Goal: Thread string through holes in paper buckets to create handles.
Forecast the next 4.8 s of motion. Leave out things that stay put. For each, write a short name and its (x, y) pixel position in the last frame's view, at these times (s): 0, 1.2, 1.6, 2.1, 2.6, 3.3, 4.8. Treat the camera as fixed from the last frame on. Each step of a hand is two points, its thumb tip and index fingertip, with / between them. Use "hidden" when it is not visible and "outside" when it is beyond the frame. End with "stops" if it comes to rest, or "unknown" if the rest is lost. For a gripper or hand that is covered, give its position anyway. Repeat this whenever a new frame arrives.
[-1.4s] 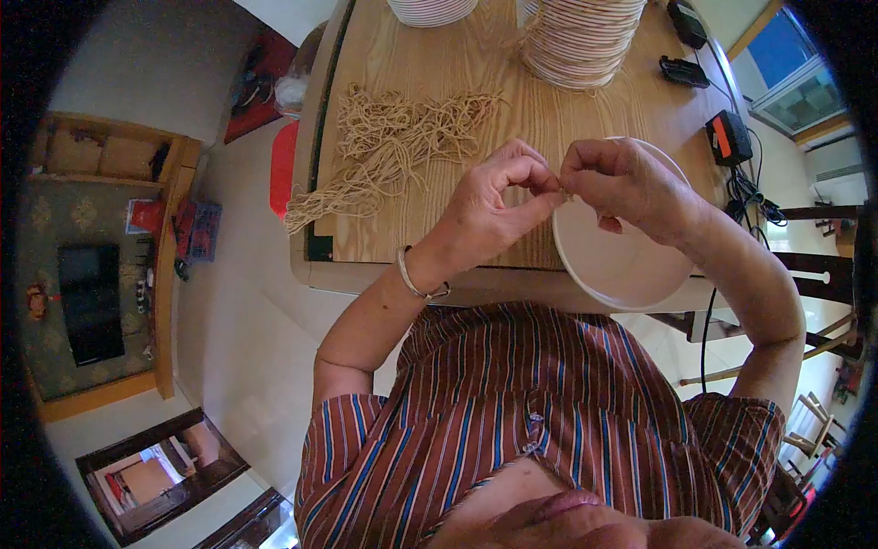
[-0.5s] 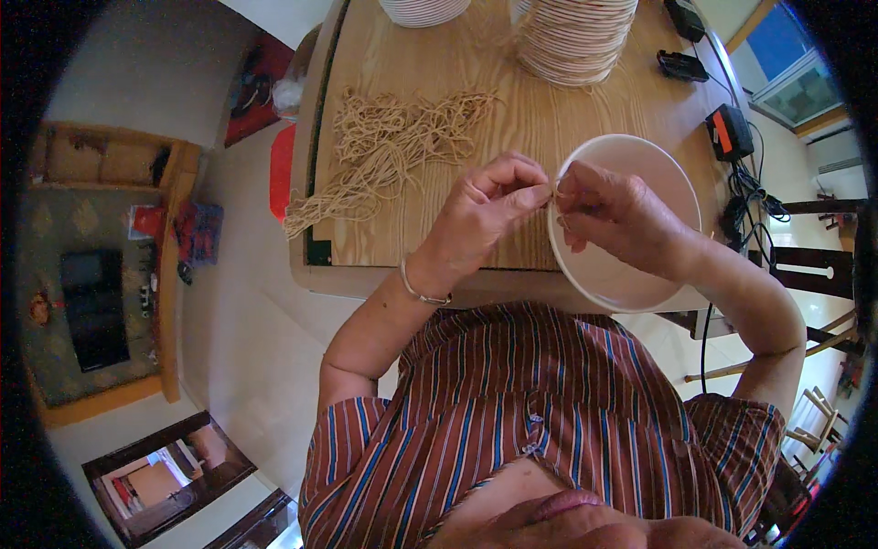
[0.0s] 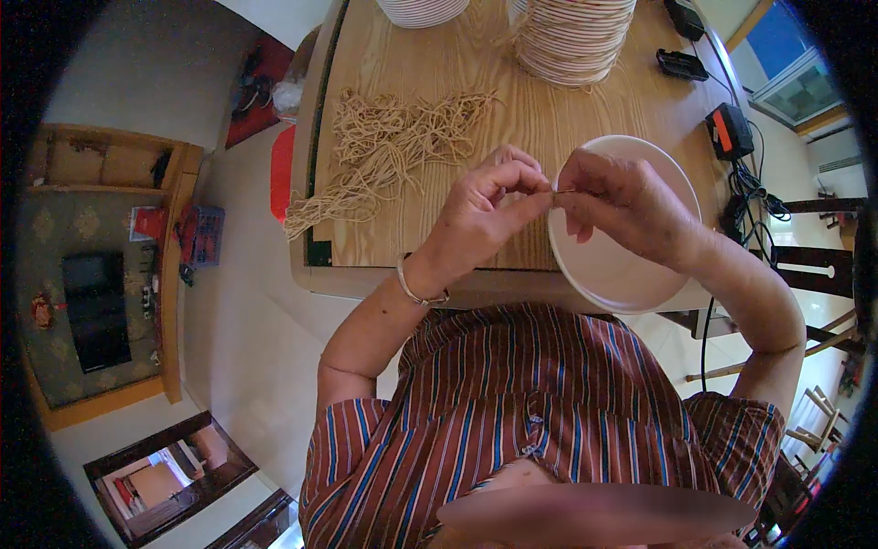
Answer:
right hand: (563, 206)/(567, 200) (562, 216)/(563, 212) (567, 198)/(567, 202) (570, 184)/(570, 199) (577, 183)/(571, 196) (565, 208)/(569, 201) (566, 208)/(568, 207)

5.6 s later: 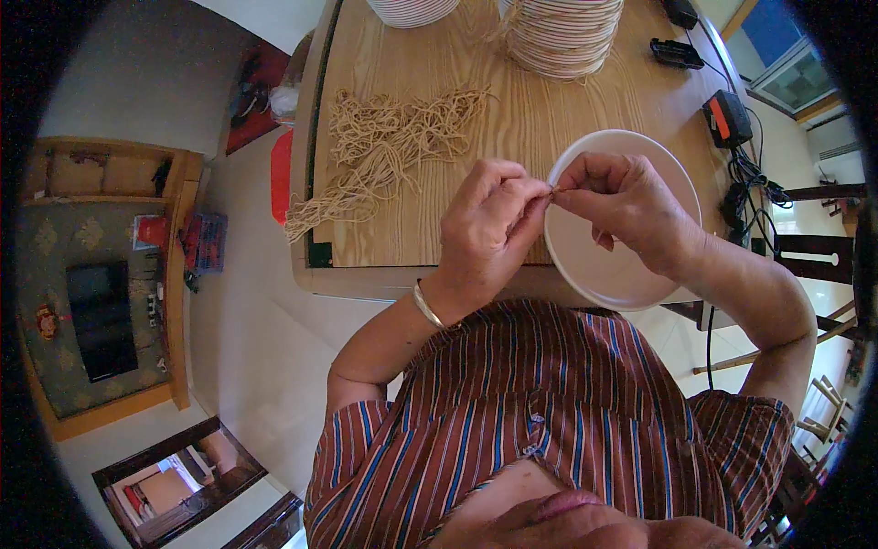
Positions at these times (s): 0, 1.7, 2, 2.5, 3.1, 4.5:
tan twine handle string: (554, 192) (550, 190) (553, 188) (561, 193) (569, 193) (579, 207)
left hand: (538, 199)/(543, 185) (539, 186)/(545, 191) (545, 188)/(547, 192) (555, 204)/(552, 196) (552, 198)/(551, 193) (557, 211)/(556, 203)
right hand: (560, 201)/(560, 202) (577, 231)/(566, 204) (571, 230)/(566, 206) (565, 195)/(569, 189) (571, 168)/(572, 192) (582, 181)/(586, 200)

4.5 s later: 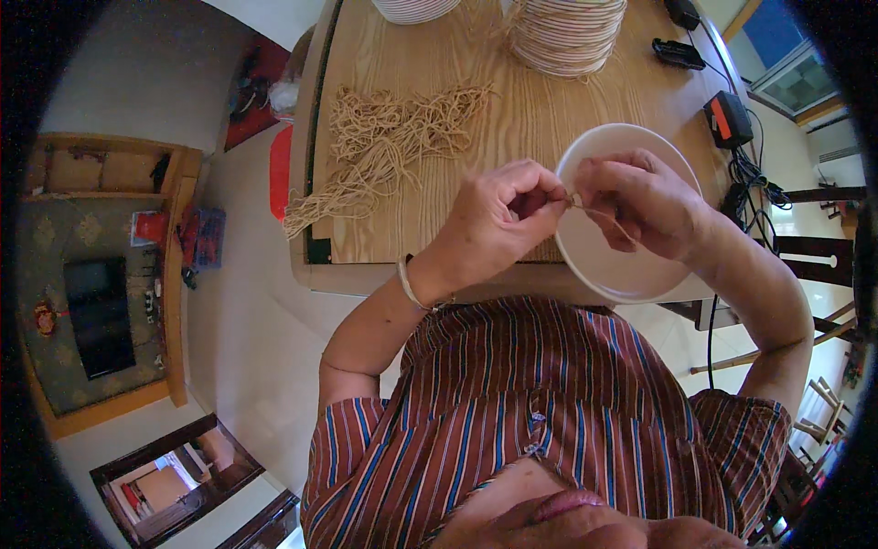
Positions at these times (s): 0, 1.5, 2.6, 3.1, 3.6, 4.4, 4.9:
tan twine handle string: (580, 205) (567, 187) (567, 197) (567, 197) (564, 180) stops
left hand: (558, 208)/(557, 201) (547, 198)/(547, 189) (555, 200)/(557, 193) (549, 193)/(549, 190) stops
right hand: (584, 179)/(588, 198) (578, 200)/(569, 182) (573, 176)/(574, 175) (581, 186)/(577, 167) (565, 218)/(556, 196) (557, 176)/(566, 191) (563, 176)/(571, 184)

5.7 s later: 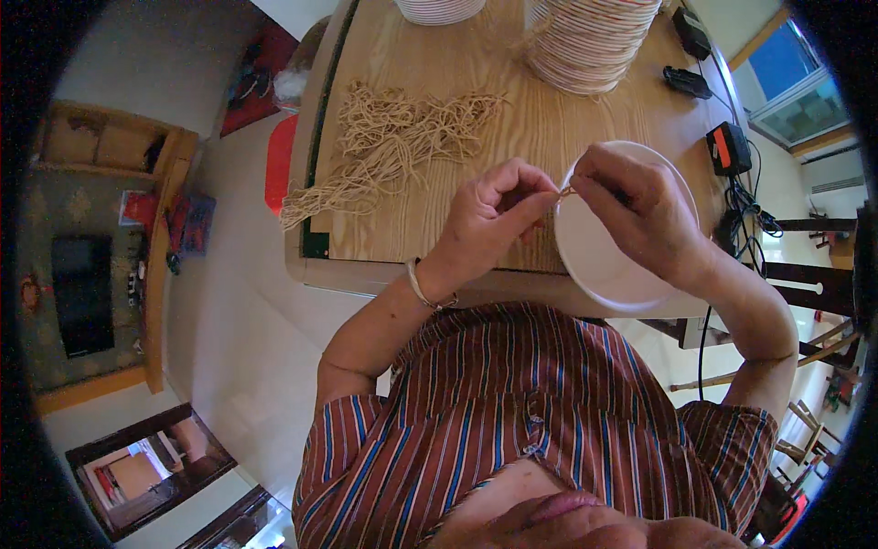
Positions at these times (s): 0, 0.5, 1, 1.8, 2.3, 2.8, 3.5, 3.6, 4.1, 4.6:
orange paper bucket with white interior: (627, 228) (620, 224) (618, 224) (617, 230) (624, 221) (619, 208) (623, 228) (622, 229) (610, 238) (557, 161)
tan twine handle string: (567, 192) (563, 192) (563, 195) (570, 193) (587, 186) (620, 146) (610, 141) (608, 142) hidden hidden
left hand: (552, 201)/(549, 196) (548, 203)/(541, 192) (553, 202)/(553, 187) (548, 203)/(547, 192) (556, 206)/(554, 192) (537, 180)/(536, 178) (535, 183)/(540, 188) (530, 176)/(531, 175) (549, 194)/(547, 177) (482, 141)/(477, 133)
right hand: (583, 186)/(592, 188) (584, 194)/(583, 188) (577, 192)/(583, 194) (584, 178)/(574, 161) (603, 160)/(593, 146) (657, 140)/(659, 143) (624, 131)/(628, 149) (618, 136)/(622, 154) (613, 158)/(613, 171) (627, 143)/(637, 145)

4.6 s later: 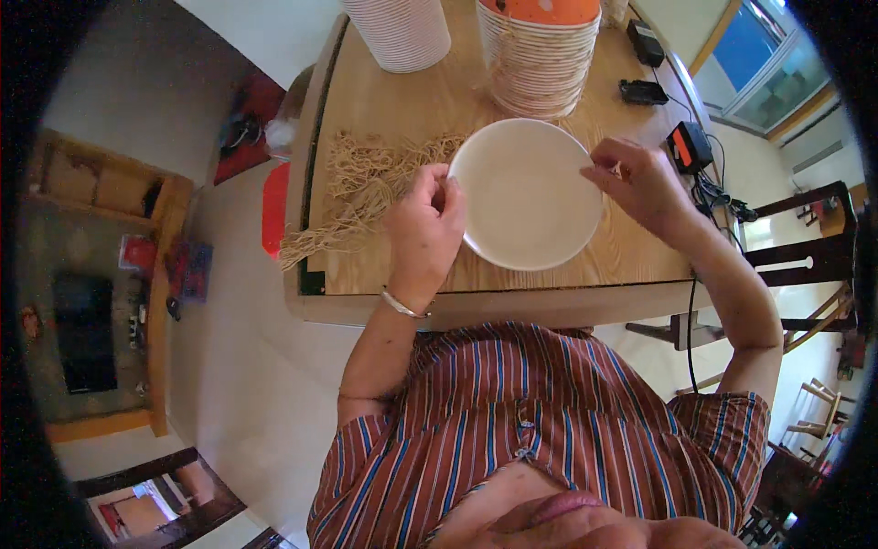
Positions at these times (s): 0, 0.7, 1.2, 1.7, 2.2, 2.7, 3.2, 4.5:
orange paper bucket with white interior: (525, 194) (520, 200) (526, 205) (450, 86) outside outside outside outside
left hand: (455, 182)/(451, 174) (451, 182)/(446, 177) (460, 204)/(456, 207) (345, 140)/(336, 130) unknown
right hand: (590, 167)/(601, 167) (603, 158)/(608, 165) (591, 191)/(600, 198) (558, 76)/(576, 83) unknown

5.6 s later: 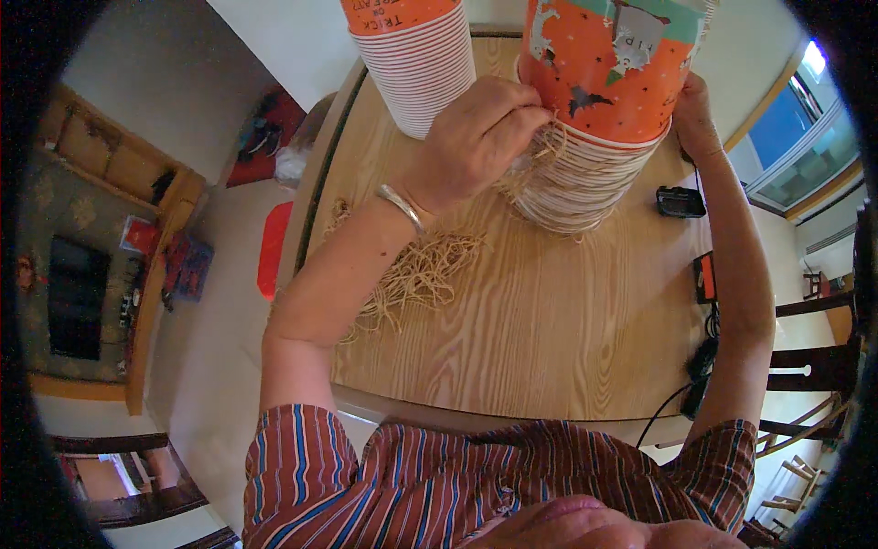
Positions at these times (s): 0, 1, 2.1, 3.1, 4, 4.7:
orange paper bucket with white interior: (608, 66) (598, 67) (624, 54) stops
small batch of nested orange paper buckets: (402, 15) (402, 15) outside outside outside (301, 7)
left hand: (529, 129)/(540, 117) (509, 150)/(540, 137) (382, 13)/(367, 15) (398, 7)/(369, 13) outside outside
right hand: (647, 76)/(640, 64) (613, 266)/(604, 266) (463, 18)/(505, 10) (468, 8)/(486, 19) outside outside

